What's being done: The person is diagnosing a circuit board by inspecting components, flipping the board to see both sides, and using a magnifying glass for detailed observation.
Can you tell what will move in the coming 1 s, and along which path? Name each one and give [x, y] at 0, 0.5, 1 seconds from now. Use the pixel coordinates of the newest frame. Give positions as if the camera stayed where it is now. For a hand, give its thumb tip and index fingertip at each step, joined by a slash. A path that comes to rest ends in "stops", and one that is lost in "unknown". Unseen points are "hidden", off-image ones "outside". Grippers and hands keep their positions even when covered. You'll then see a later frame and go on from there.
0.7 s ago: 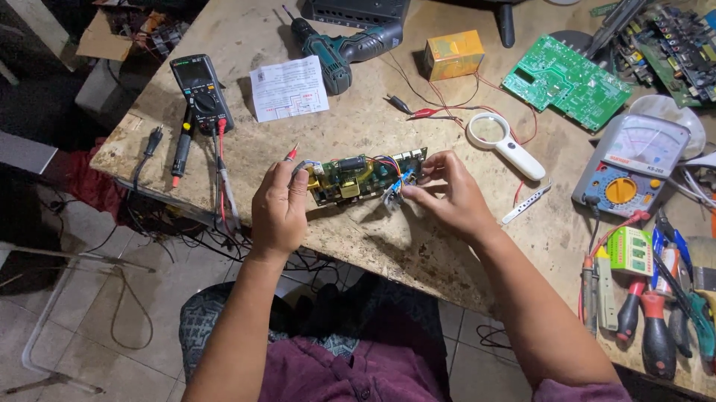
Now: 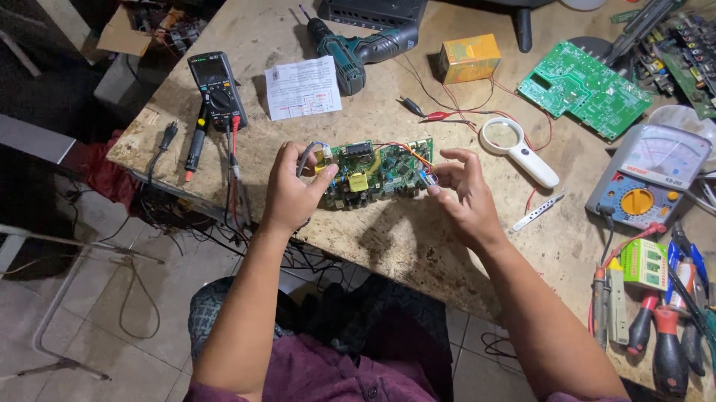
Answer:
green circuit board with yellow transformer: [374, 174] [378, 174] [387, 216]
small blue and gray wired module: [430, 179] [445, 173] [458, 180]
left hand: [333, 168]/[311, 164] [338, 162]/[317, 144] [350, 187]/[338, 181]
right hand: [434, 188]/[449, 152] [468, 159]/[439, 151] [480, 151]/[477, 166]

